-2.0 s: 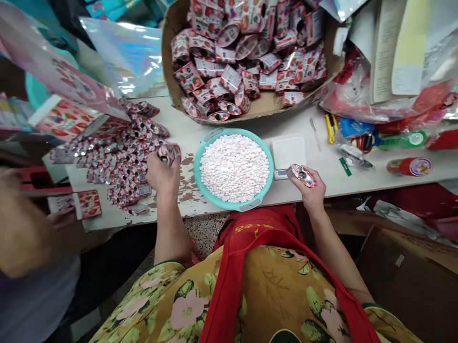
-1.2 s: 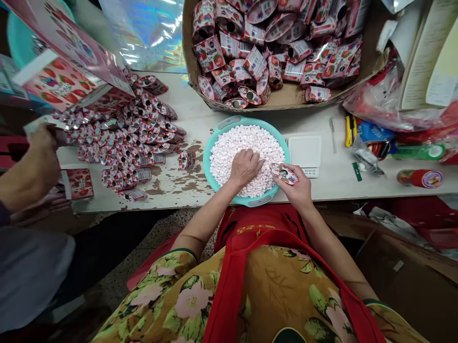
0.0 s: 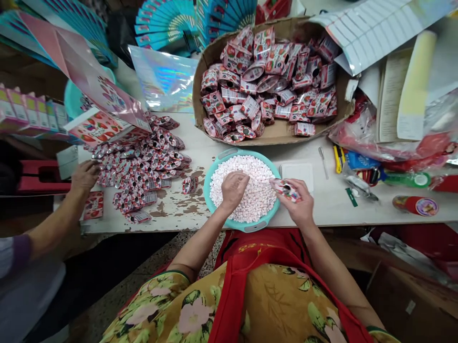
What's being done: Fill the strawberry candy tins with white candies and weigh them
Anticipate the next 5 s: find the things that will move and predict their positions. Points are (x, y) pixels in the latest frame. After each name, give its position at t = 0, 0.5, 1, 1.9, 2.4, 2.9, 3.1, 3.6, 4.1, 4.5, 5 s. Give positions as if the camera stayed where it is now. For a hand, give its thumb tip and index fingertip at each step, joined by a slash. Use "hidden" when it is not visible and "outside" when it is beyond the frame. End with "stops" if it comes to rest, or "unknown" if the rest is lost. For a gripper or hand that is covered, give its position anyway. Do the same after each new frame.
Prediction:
strawberry candy tin: (288, 191) (301, 178) stops
strawberry candy tin: hidden (240, 114) (267, 209) (250, 204) (251, 199) (253, 199) (256, 200) (266, 207) (271, 205) (252, 200) (254, 195)
left hand: (248, 173)/(247, 179) (248, 130)/(249, 125) (252, 185)/(249, 173) (233, 182)/(237, 188) (240, 175)/(240, 186) (246, 172)/(247, 175) (248, 172)/(252, 173) (256, 173)/(254, 172) (248, 174)/(243, 182) (238, 177)/(238, 189) (242, 163)/(244, 175)
right hand: (278, 193)/(284, 181) (304, 181)/(318, 170) (257, 219)/(263, 196) (243, 208)/(243, 197) (244, 203)/(246, 196) (247, 202)/(249, 194) (248, 202)/(250, 195) (255, 210)/(262, 197) (260, 208)/(267, 195) (247, 203)/(245, 194) (247, 198)/(246, 188)

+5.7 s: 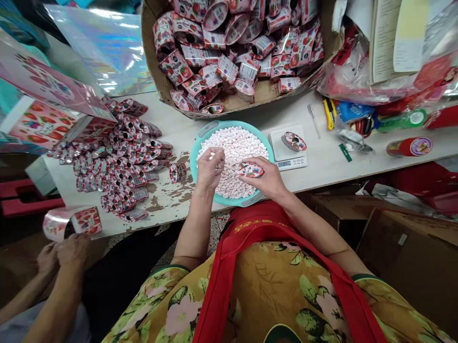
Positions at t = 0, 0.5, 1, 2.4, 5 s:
strawberry candy tin: (293, 141) (293, 141) (297, 144) (262, 125) (180, 149)
strawberry candy tin: (249, 170) (311, 181) (328, 177) (305, 148) (293, 139)
left hand: (228, 151)/(222, 152) (292, 140)/(286, 142) (296, 145)/(296, 139) (257, 133)/(254, 134) (186, 144)/(194, 150)
right hand: (239, 176)/(241, 163) (299, 185)/(305, 173) (316, 179)/(323, 169) (296, 151)/(305, 140) unknown

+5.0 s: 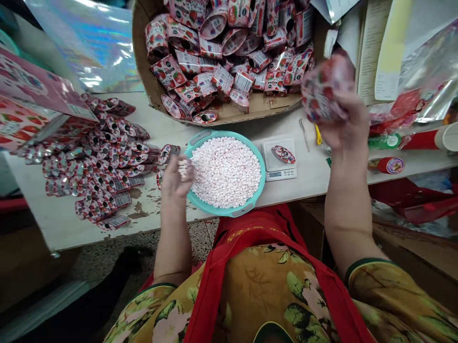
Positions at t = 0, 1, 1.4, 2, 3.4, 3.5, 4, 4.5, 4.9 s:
strawberry candy tin: (283, 154) (292, 177) (257, 190) (288, 156) (282, 152) stops
strawberry candy tin: hidden hidden hidden hidden (262, 199) (260, 195) (228, 186) (231, 182) (230, 179)
left hand: (176, 153)/(184, 160) (291, 173)/(286, 177) (244, 162)/(250, 169) (236, 149)/(236, 151) (239, 163)/(233, 164) (235, 162)/(231, 166) (200, 164)/(211, 169) (210, 151)/(215, 167) (211, 151)/(219, 164)

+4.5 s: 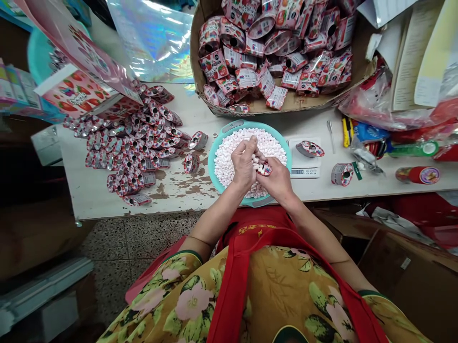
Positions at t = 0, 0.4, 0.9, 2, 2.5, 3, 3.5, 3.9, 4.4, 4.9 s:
strawberry candy tin: (310, 149) (310, 149) (310, 149) (310, 149) (310, 149) (310, 149) (317, 147) (286, 150) (265, 172) (276, 173)
strawberry candy tin: (263, 168) (265, 164) (269, 165) (280, 175) (265, 173) (298, 178) (313, 157) (324, 143) stops
left hand: (254, 131)/(253, 150) (257, 131)/(258, 147) (263, 130)/(264, 143) (249, 138)/(251, 151) (257, 141)/(254, 158) (262, 141)/(258, 150) (315, 149)/(320, 141) (288, 149)/(285, 138) (256, 151)/(258, 156) (274, 156)/(271, 151)
right hand: (256, 171)/(257, 163) (255, 169)/(258, 161) (256, 168)/(259, 162) (269, 179)/(270, 168) (259, 177)/(257, 167) (274, 186)/(276, 170) unknown

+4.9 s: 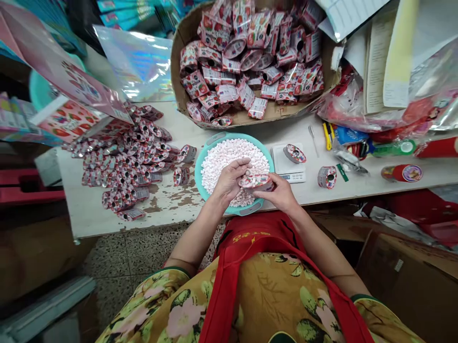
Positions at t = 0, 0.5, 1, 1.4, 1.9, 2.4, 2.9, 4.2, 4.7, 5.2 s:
strawberry candy tin: (255, 181) (316, 203) (297, 158) (291, 154) (291, 154) (291, 154) (291, 154) (291, 154) (291, 154) hidden
strawberry candy tin: (327, 177) (327, 177) (327, 177) (327, 177) (327, 177) (327, 177) (327, 177) (327, 178) (327, 176) (317, 174)
strawberry candy tin: (294, 153) (308, 154) (284, 142) (276, 187) (254, 190) (264, 191) (313, 191) (293, 155) (236, 157) (178, 178)
left hand: (249, 166)/(248, 161) (291, 157)/(290, 157) (273, 149)/(269, 153) (267, 179)/(265, 186) (249, 161)/(257, 175) (249, 166)/(249, 171) (275, 161)/(278, 152) (245, 163)/(242, 148) (241, 167)/(233, 151) (192, 186)/(184, 179)
right hand: (253, 194)/(258, 182) (306, 205)/(312, 199) (291, 163)/(300, 156) (270, 196)/(276, 181) (257, 200)/(265, 189) (260, 203)/(265, 187) (299, 198)/(308, 189) (324, 182)/(341, 179) (320, 177)/(333, 179) unknown

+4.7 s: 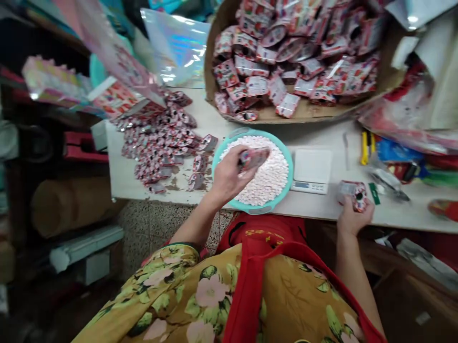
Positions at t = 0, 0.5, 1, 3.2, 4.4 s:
strawberry candy tin: (353, 194) (339, 190) (325, 184) (323, 188) hidden
strawberry candy tin: (253, 158) (196, 166) hidden hidden hidden
left hand: (256, 169)/(250, 151) (208, 175)/(202, 167) (190, 167)/(184, 159) (206, 181)/(196, 175) (176, 169)/(153, 179)

